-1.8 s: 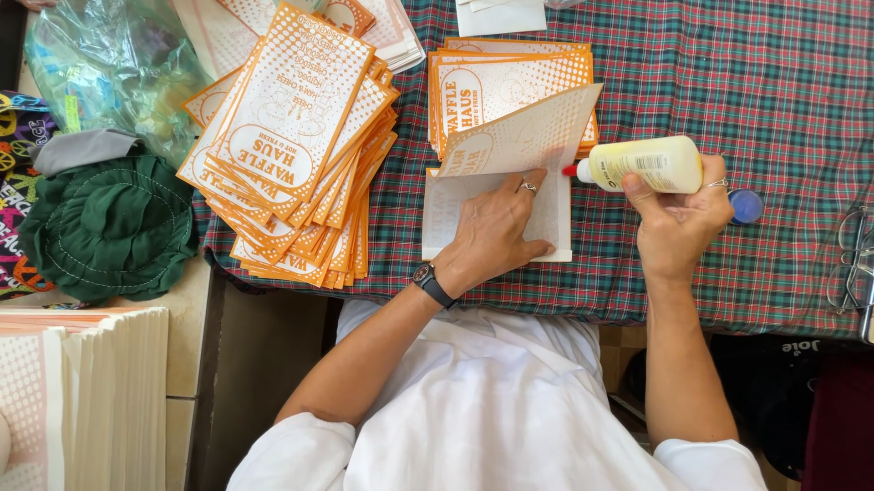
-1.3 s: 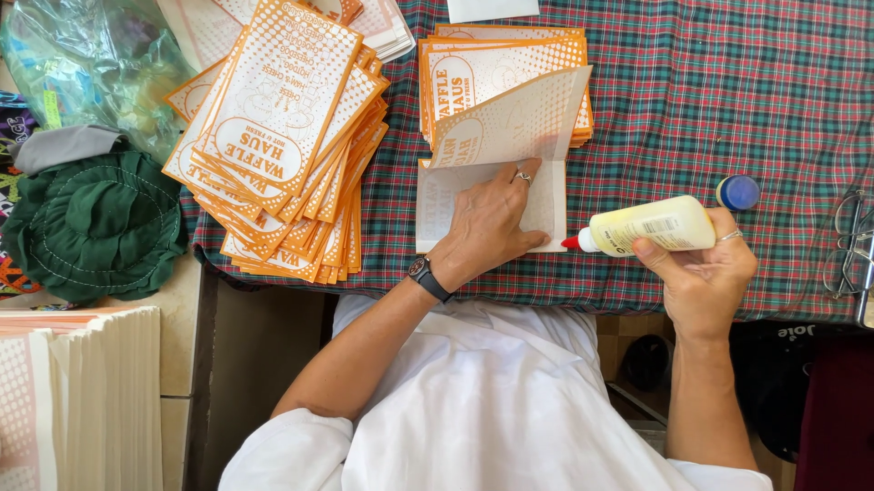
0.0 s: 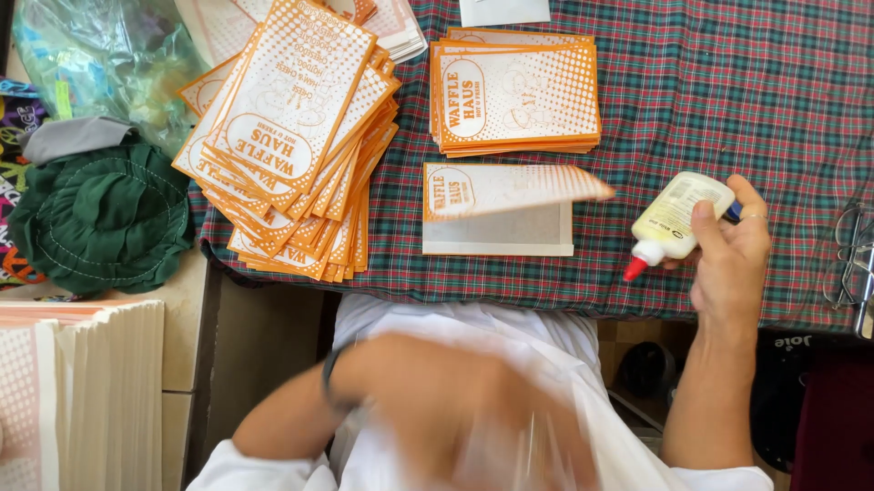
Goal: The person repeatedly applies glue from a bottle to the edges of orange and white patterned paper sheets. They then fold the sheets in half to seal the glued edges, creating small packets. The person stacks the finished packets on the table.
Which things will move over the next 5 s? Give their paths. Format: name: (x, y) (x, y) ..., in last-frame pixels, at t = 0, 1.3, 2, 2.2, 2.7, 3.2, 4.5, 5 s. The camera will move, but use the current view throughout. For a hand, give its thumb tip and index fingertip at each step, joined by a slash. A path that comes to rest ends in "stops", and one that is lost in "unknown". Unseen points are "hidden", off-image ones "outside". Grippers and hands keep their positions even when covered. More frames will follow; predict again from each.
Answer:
left hand: (556, 271)/(550, 283) (389, 219)/(400, 216) (446, 277)/(471, 245) (460, 312)/(487, 267) (535, 235)/(545, 196) (453, 211)/(454, 166) (433, 257)/(447, 246) (437, 260)/(445, 250)
right hand: (702, 202)/(735, 178) (549, 244)/(548, 182) (546, 251)/(551, 166) stops

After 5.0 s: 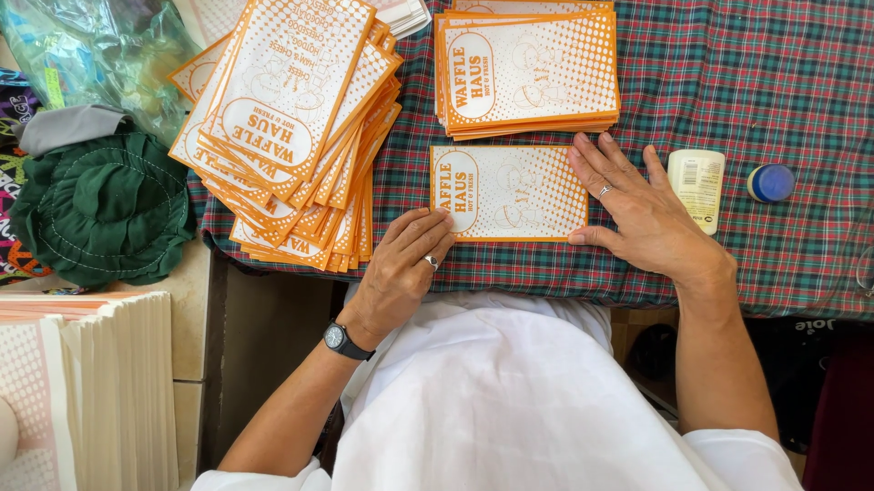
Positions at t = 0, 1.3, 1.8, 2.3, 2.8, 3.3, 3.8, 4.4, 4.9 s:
glue bottle with red tip: (695, 194) (695, 194) (695, 194) (695, 194) (695, 194) (695, 194) (695, 194) (699, 186) (683, 170)
orange and white paper sheet: (509, 194) (509, 190) (507, 190) (479, 246) (298, 99) stops
orange and white paper sheet: (530, 68) (530, 68) (530, 68) (521, 78) (510, 184) (517, 184) (515, 183) (515, 181) (515, 163)
left hand: (446, 245)/(453, 235) (494, 235)/(429, 136) (438, 228)/(428, 132) (458, 246)/(476, 226) (397, 123)/(405, 91) (514, 226)/(515, 221) (546, 212)/(560, 200) (564, 193)/(541, 174) (574, 228)/(555, 136)
right hand: (573, 238)/(569, 150) (582, 232)/(570, 146) (615, 220)/(599, 136) (572, 128)/(558, 104) (593, 213)/(592, 186) (605, 212)/(601, 180) (596, 215)/(564, 202) (689, 190)/(705, 170) (665, 179)/(706, 162)

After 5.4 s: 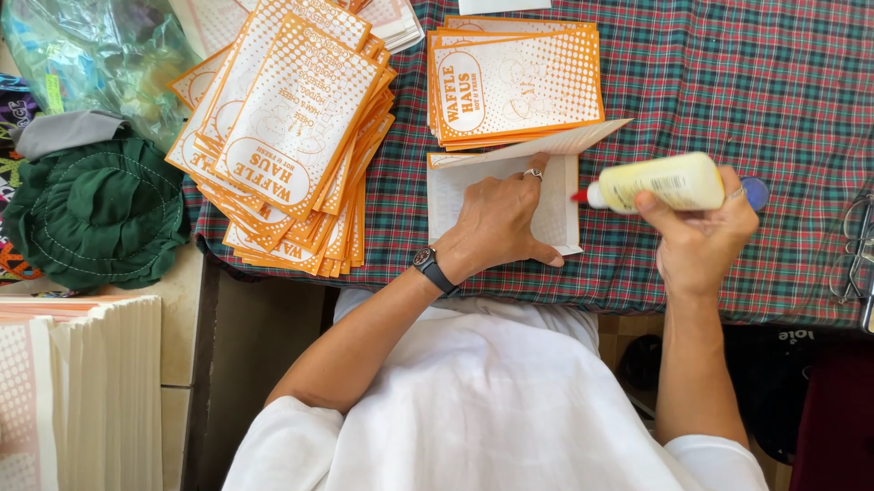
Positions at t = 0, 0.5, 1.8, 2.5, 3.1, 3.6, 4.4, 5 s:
glue bottle with red tip: (655, 184) (672, 235) (674, 196) stops
orange and white paper sheet: (504, 188) (506, 183) (484, 194) (490, 195) (495, 193) (506, 194) stops
left hand: (560, 267)/(539, 155) (556, 237)/(543, 155) (538, 255)/(541, 241) (463, 244)/(469, 234) (451, 231)/(461, 221) (456, 233)/(467, 229) (474, 242)/(472, 227) (526, 197)/(505, 196)
right hand: (639, 188)/(677, 174) (659, 241)/(697, 219) (685, 172)/(710, 150) (553, 237)/(544, 236) (553, 240)/(544, 236) (559, 239)/(554, 237) (563, 229)/(561, 225) (562, 239)/(568, 160)

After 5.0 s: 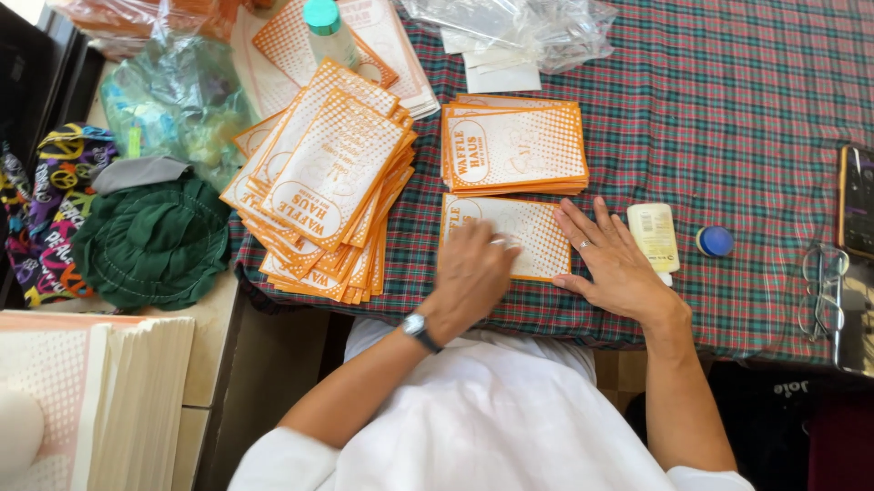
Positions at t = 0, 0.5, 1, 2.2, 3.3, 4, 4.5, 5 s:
glue bottle with red tip: (654, 240) (654, 240) (654, 240) (654, 240) (654, 240) (636, 221) (603, 220) (612, 258)
orange and white paper sheet: (505, 239) (502, 248) (498, 254) (319, 155) stops
orange and white paper sheet: (516, 147) (516, 147) (516, 147) (492, 247) (488, 242) (485, 230) (485, 237) (486, 242)
left hand: (520, 246)/(501, 245) (471, 234)/(466, 233) (531, 306)/(499, 230) (484, 281)/(485, 255) (525, 285)/(537, 276) (522, 268)/(511, 206) (526, 286)/(513, 206) (523, 293)/(513, 205)
right hand: (553, 285)/(556, 216) (552, 293)/(552, 220) (551, 251)/(558, 222) (573, 268)/(559, 246) (581, 258)/(549, 233) (614, 234)/(657, 199) (595, 224)/(621, 211) (607, 266)/(628, 247)

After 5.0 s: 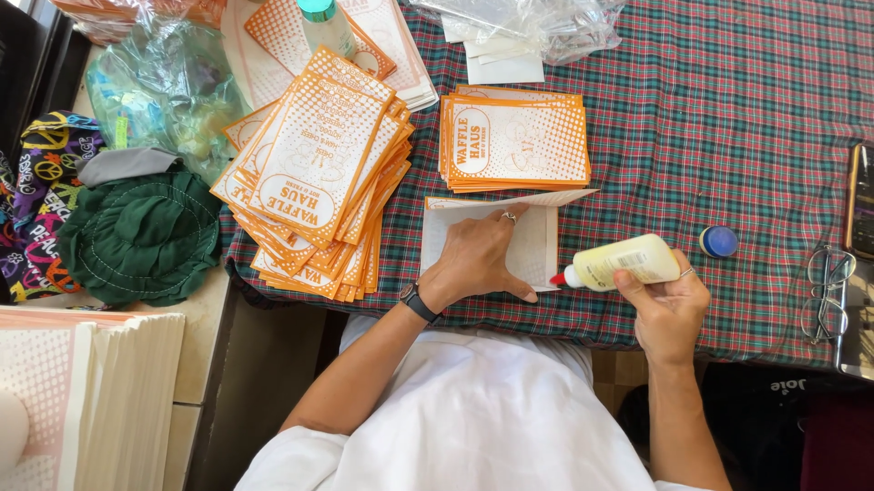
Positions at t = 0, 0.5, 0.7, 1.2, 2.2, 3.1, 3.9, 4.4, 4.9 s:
glue bottle with red tip: (621, 263) (620, 277) (582, 277) (475, 266) (640, 241) stops
orange and white paper sheet: (490, 241) (489, 239) (491, 232) (496, 221) (489, 236) (491, 234) (490, 234) (489, 238) (489, 256)
left hand: (528, 298)/(520, 206) (530, 276)/(523, 205) (520, 243)/(505, 232) (509, 207)/(521, 206) (461, 271)/(463, 265) (467, 274)/(463, 270) (505, 262)/(504, 263) (438, 217)/(434, 200) (490, 332)/(501, 254)
right hand: (616, 271)/(638, 252) (617, 287)/(639, 267) (578, 286)/(600, 270) (474, 283)/(488, 263) (542, 272)/(534, 269) (546, 281)/(542, 206) (548, 283)/(542, 205) (547, 283)/(541, 203) (537, 196)/(527, 156)

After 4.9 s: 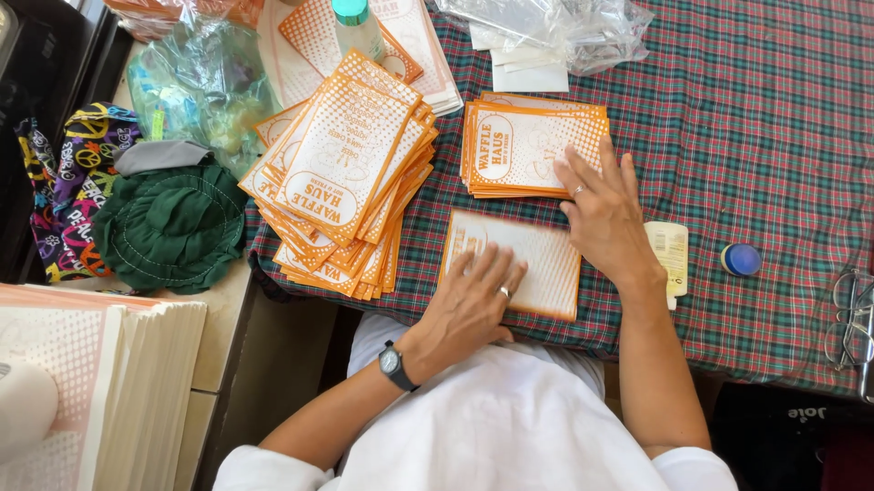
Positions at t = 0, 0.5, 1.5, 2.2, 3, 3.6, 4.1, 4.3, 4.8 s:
glue bottle with red tip: (668, 262) (668, 262) (668, 262) (665, 234) (651, 258) (609, 290) (508, 283) (650, 261) (667, 259)
orange and white paper sheet: (512, 265) (353, 143) (362, 137) stops
orange and white paper sheet: (539, 150) (524, 251) (523, 245) (521, 233) (519, 232) (518, 239) (522, 221) (511, 253) (515, 249)
left hand: (510, 340)/(525, 263) (324, 124)/(316, 76) (571, 308)/(578, 301) (571, 290)/(557, 230) (567, 286)/(562, 214) (559, 249)/(554, 224) (550, 219)/(554, 234) (544, 284)/(549, 272) (488, 284)/(494, 280)
right hand: (562, 207)/(555, 167) (549, 303)/(542, 280) (608, 259)/(584, 230) (656, 238)/(687, 222) (642, 264)/(671, 252) (593, 299)/(623, 285) (489, 302)/(513, 271) (668, 259)/(675, 240) (603, 275)/(603, 273)

